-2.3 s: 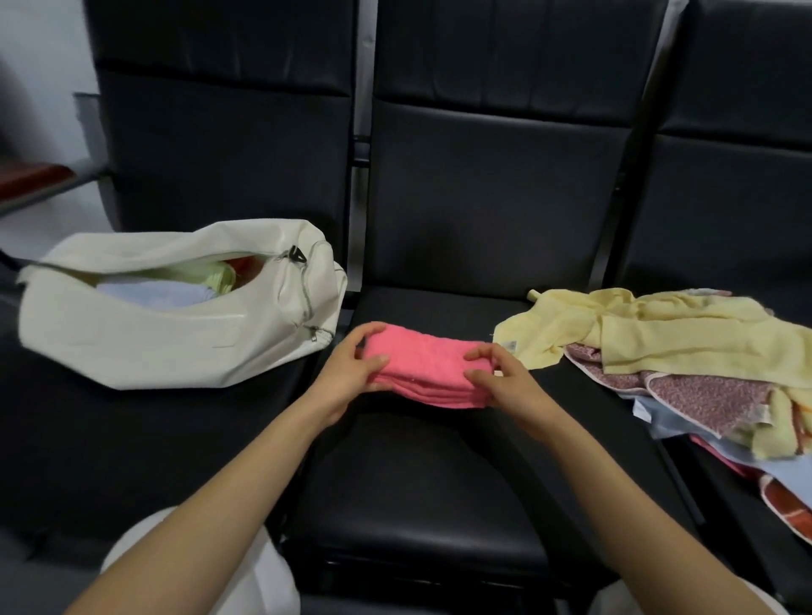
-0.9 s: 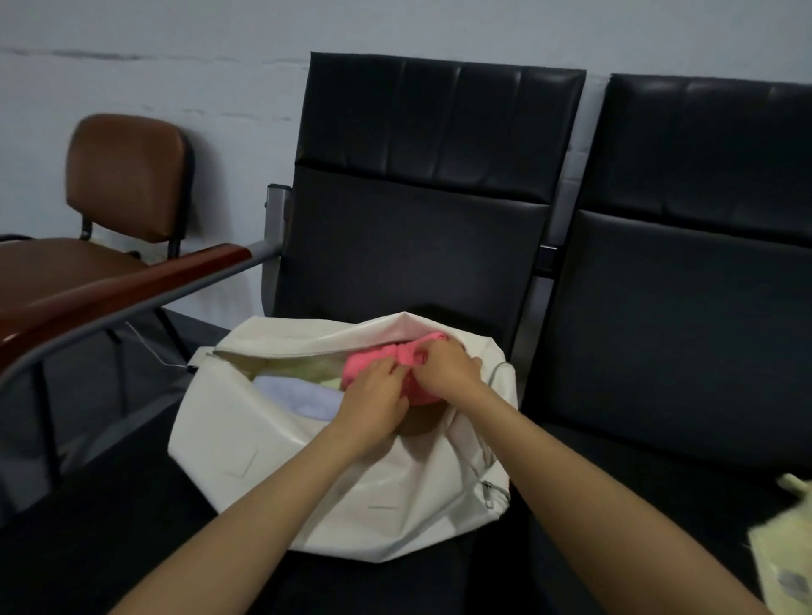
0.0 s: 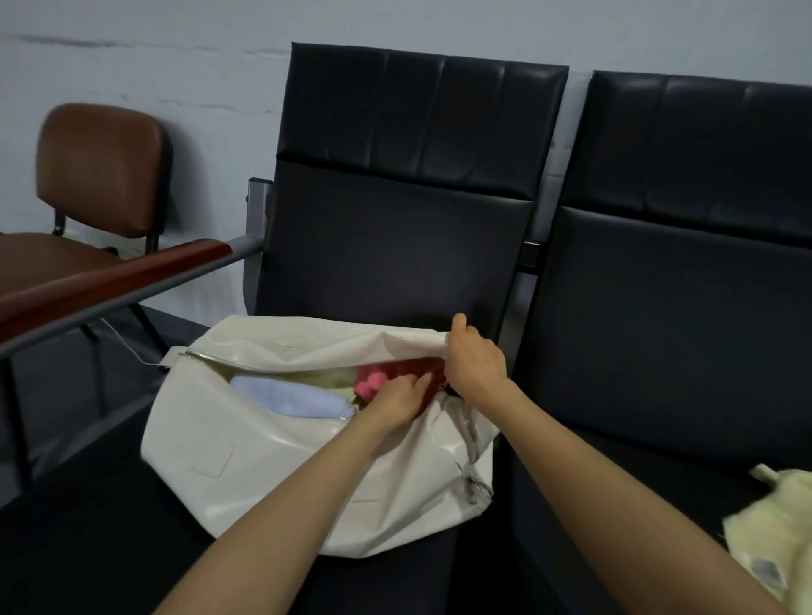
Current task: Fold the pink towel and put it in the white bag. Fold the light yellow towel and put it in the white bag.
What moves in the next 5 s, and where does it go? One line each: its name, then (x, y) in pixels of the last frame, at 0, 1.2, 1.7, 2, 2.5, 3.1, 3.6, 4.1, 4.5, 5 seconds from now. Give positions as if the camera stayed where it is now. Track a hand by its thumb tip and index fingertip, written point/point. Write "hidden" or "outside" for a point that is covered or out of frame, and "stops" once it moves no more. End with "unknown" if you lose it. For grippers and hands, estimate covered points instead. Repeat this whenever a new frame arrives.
light yellow towel: (774, 533) (774, 533) (774, 533) outside outside (796, 591) outside outside outside outside
white zippered bag: (317, 435) (357, 452) stops
left hand: (429, 373)/(424, 389) (664, 472)/(643, 430) outside outside outside (807, 567)/(795, 585) (579, 527)/(591, 537) (644, 593)/(636, 544) outside (644, 582)/(641, 569)
right hand: (458, 355)/(458, 324) (713, 473)/(709, 414) outside outside outside outside outside outside outside outside

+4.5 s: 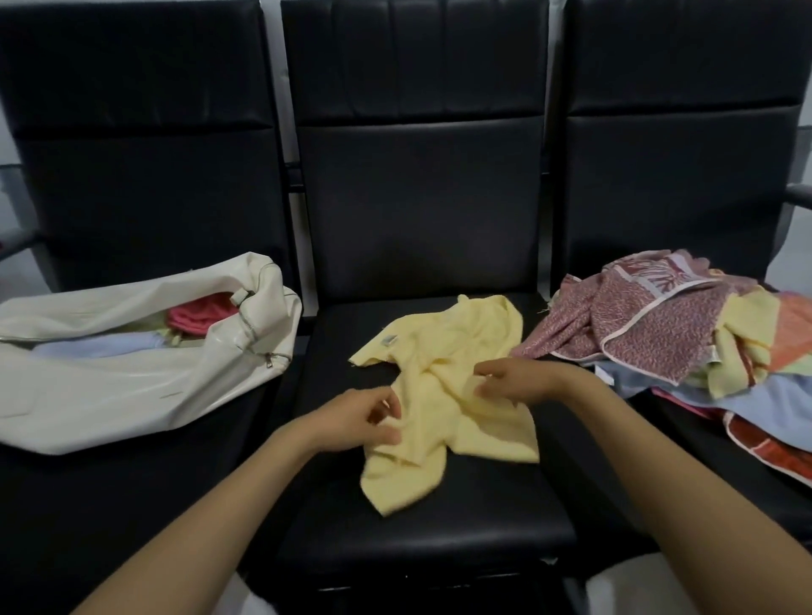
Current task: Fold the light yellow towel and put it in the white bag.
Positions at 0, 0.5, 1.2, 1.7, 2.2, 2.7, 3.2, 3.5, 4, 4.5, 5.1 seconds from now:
light yellow towel: (441, 387) (444, 413) (442, 361) (440, 361) (426, 349) (429, 351) (412, 399) (413, 419) (416, 403) (427, 410) (427, 416)
left hand: (401, 433)/(399, 418) (324, 349)/(323, 343) (381, 352)/(349, 348) (383, 361)/(379, 375) (325, 320)/(324, 322) (359, 378)/(348, 385) (330, 367)/(302, 369) (352, 449)/(337, 431) (365, 450)/(349, 408) (382, 399)/(375, 381) (390, 336)/(386, 328)
right hand: (479, 391)/(477, 394) (528, 344)/(521, 344) (499, 328)/(517, 314) (508, 359)/(514, 364) (536, 318)/(542, 302) (494, 374)/(500, 371) (511, 351)/(525, 345) (504, 392)/(525, 394) (474, 431)/(501, 403) (556, 399)/(547, 389) (500, 335)/(502, 333)

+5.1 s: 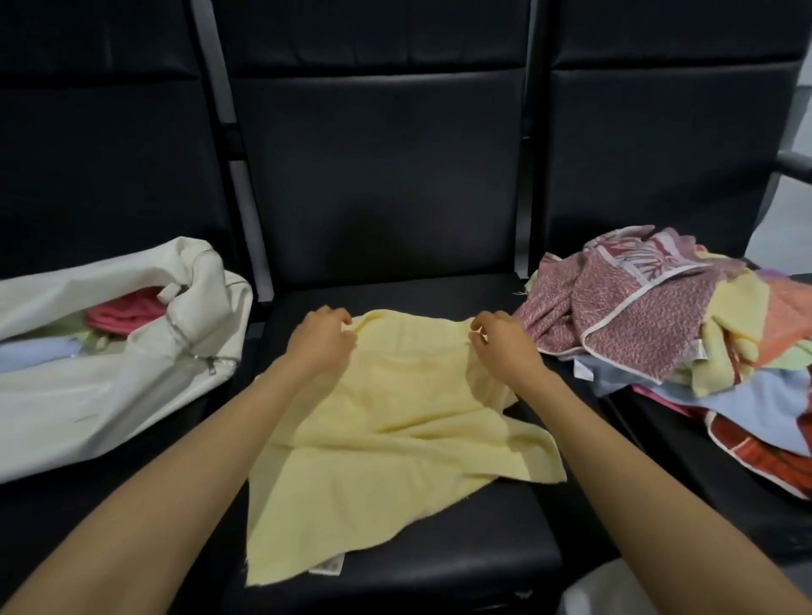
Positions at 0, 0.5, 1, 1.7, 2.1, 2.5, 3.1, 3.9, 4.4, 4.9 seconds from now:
light yellow towel: (393, 425) (390, 415) (388, 400) (382, 359) (383, 391) (381, 420) (378, 418) (370, 409) (349, 323) (359, 289)
left hand: (352, 334)/(348, 323) (314, 293)/(314, 300) (297, 300)/(296, 301) (273, 256)/(277, 258) (301, 328)/(294, 312) (323, 452)/(310, 439) (279, 484)/(249, 484) (234, 456)/(234, 455) (100, 208)/(120, 188) outside
right hand: (474, 331)/(476, 326) (476, 305)/(479, 298) (442, 303)/(450, 299) (473, 215)/(472, 212) (449, 312)/(449, 301) (469, 396)/(471, 382) (525, 452)/(538, 447) (518, 438)/(503, 413) (607, 138)/(617, 124) outside

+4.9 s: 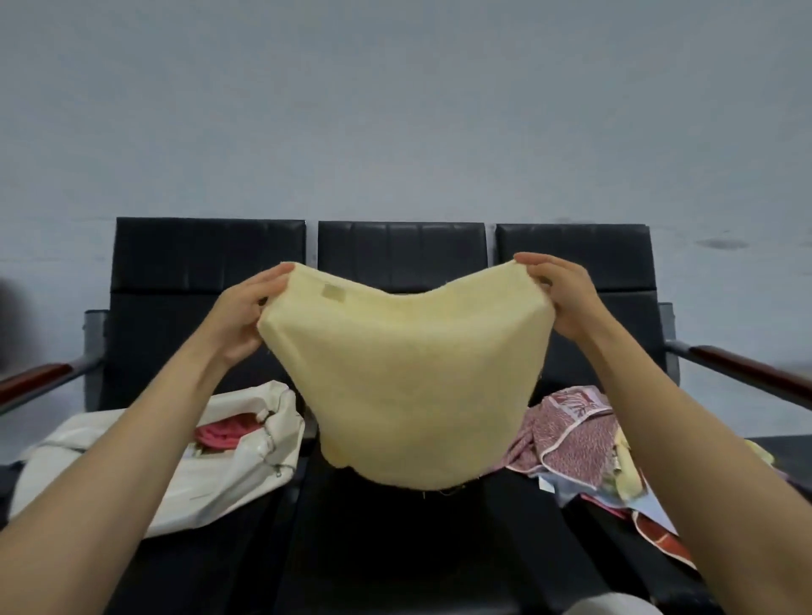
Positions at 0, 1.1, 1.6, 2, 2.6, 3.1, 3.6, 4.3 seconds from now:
light yellow towel: (409, 380) (406, 518) (403, 517) (405, 506) (406, 515) (415, 448) (413, 358) (401, 374)
left hand: (288, 284)/(301, 273) (337, 445)/(334, 442) (338, 434)/(339, 435) (343, 429)/(342, 432) (340, 450)/(334, 446) (337, 355)/(337, 350) (320, 300)/(317, 301) (309, 315)/(321, 305)
right hand: (531, 272)/(514, 260) (469, 441)/(468, 442) (456, 435)/(457, 432) (465, 420)/(468, 423) (469, 439)/(468, 432) (491, 351)/(495, 351) (519, 280)/(515, 282) (504, 317)/(486, 308)

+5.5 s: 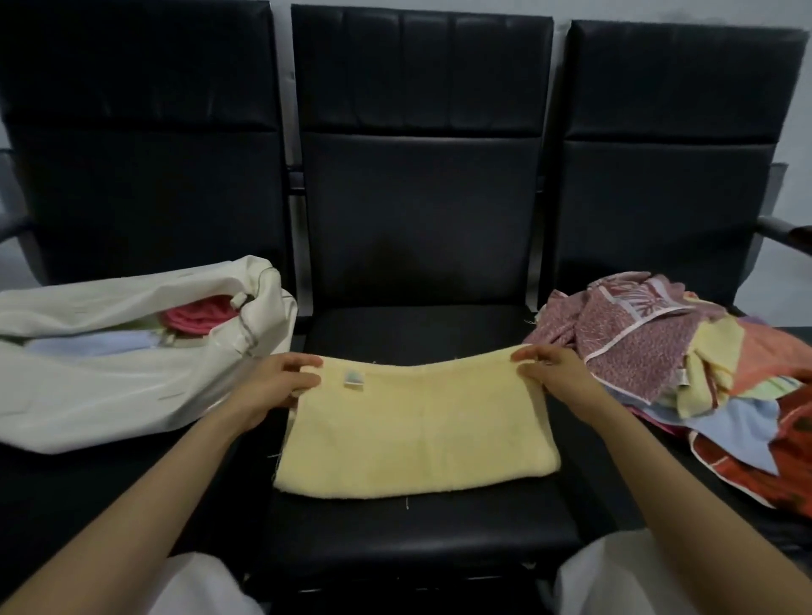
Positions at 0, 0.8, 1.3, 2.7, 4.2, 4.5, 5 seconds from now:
light yellow towel: (419, 425) (410, 438) (408, 428) (424, 410) (401, 418) (395, 418) (394, 395)
left hand: (315, 382)/(323, 367) (305, 427)/(301, 394) (385, 425)/(372, 390) (408, 344)/(421, 330) (386, 417)/(376, 388) (350, 416)/(330, 401) (346, 370)/(338, 355)
right hand: (525, 368)/(513, 361) (512, 392)/(503, 384) (437, 421)/(441, 385) (445, 397)/(445, 385) (430, 411)/(450, 375) (422, 401)/(451, 391) (436, 370)/(433, 340)

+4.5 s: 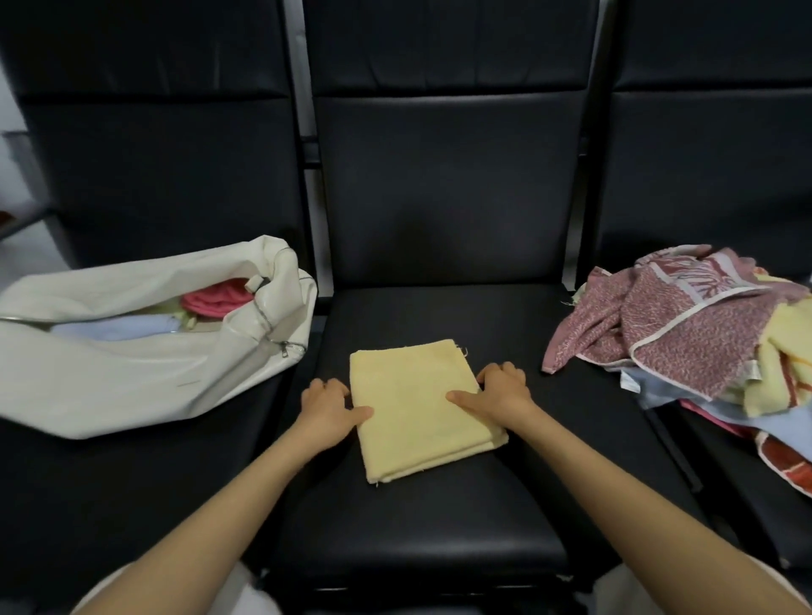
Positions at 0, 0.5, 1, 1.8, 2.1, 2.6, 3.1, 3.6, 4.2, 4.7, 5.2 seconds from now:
light yellow towel: (419, 408) (417, 387) (417, 368) (425, 406) (415, 383) (217, 285) (183, 301) (196, 303) (192, 297) (203, 300) (212, 296)
left hand: (370, 406)/(350, 389) (365, 360)/(356, 342) (369, 377)/(360, 328) (377, 389)/(361, 376) (372, 385)/(358, 378) (161, 310)/(173, 287) (143, 306)/(155, 293) (166, 310)/(172, 304) (224, 301)/(219, 298) (210, 294)/(205, 286) (232, 290)/(230, 288)
right hand: (447, 391)/(479, 379) (463, 360)/(460, 326) (464, 368)/(458, 326) (469, 394)/(473, 363) (463, 379)/(463, 372) (272, 277)/(257, 249) (216, 281)/(216, 284) (228, 285)/(231, 290) (191, 255)/(216, 276) (243, 308)/(247, 308) (265, 275)/(270, 276)

